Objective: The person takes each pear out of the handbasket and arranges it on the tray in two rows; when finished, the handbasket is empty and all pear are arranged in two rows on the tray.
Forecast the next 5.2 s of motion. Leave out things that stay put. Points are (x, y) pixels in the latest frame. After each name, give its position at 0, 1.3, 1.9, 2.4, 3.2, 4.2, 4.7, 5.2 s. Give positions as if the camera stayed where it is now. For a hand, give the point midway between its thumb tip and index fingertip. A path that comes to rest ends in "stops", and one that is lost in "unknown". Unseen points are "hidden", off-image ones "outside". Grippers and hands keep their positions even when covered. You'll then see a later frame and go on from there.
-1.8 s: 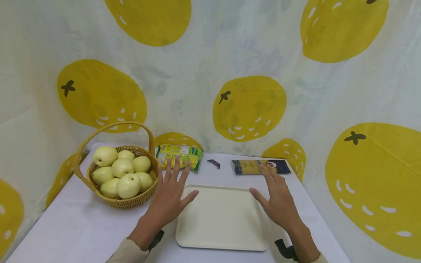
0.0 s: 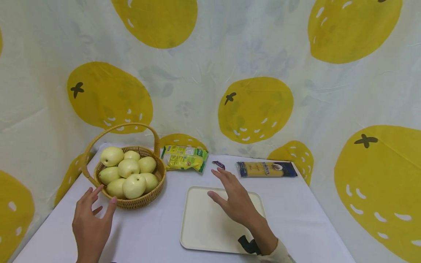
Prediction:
pale yellow pear: (134, 186) (134, 186) (135, 187) (136, 187) (155, 185) (192, 195) (193, 191) (193, 190)
right hand: (214, 183) (153, 185) (136, 185) (137, 185) (159, 183) (197, 191) (197, 185) (198, 184)

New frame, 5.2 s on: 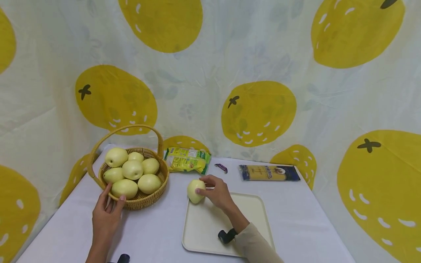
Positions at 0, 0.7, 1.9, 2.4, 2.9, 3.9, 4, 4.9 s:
right hand: (201, 186) (205, 185) (203, 188) (201, 181) (175, 174) (136, 165) stops

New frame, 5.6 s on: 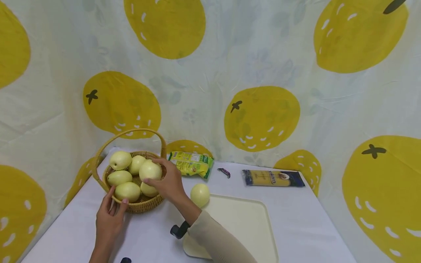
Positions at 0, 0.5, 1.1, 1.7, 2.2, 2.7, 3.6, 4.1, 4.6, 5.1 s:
pale yellow pear: (150, 172) (171, 178) (203, 182) (221, 192) (219, 195) stops
right hand: (150, 170) (172, 177) (206, 181) (224, 192) (223, 196) (224, 196) (208, 177) (181, 172) (160, 175) (151, 181)

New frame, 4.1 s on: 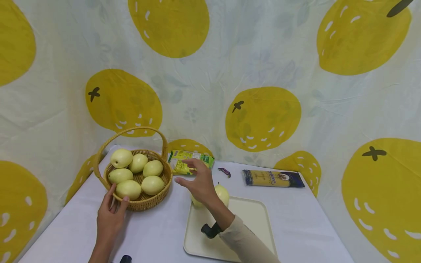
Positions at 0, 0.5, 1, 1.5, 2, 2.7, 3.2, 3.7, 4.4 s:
pale yellow pear: (153, 186) (153, 186) (151, 185) (150, 185) (150, 186) (152, 180) (162, 175) (182, 177) (209, 181)
right hand: (182, 171) (161, 174) (152, 179) (150, 184) (150, 185) (152, 176) (163, 171) (184, 172) (214, 176)

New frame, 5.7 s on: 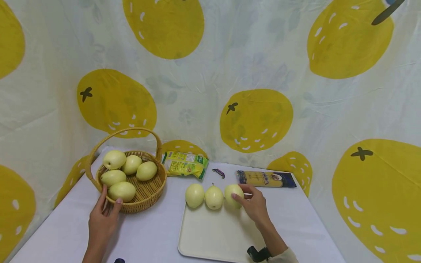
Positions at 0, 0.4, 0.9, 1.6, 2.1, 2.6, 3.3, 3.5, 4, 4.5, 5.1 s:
right hand: (239, 190) (238, 194) (238, 196) (244, 197) (239, 199) (242, 198) (233, 179) (225, 174) (201, 166) (175, 165) (151, 168)

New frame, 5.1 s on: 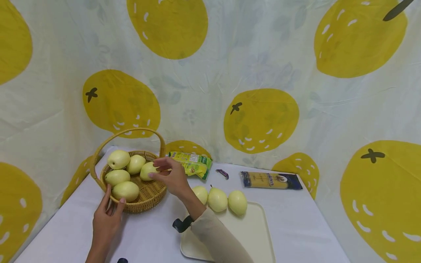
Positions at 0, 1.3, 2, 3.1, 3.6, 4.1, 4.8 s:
pale yellow pear: (126, 191) (125, 192) (126, 191) (139, 175) (162, 178) (188, 179) (223, 183)
right hand: (154, 169) (131, 188) (129, 190) (141, 176) (165, 177) (192, 179) (228, 183)

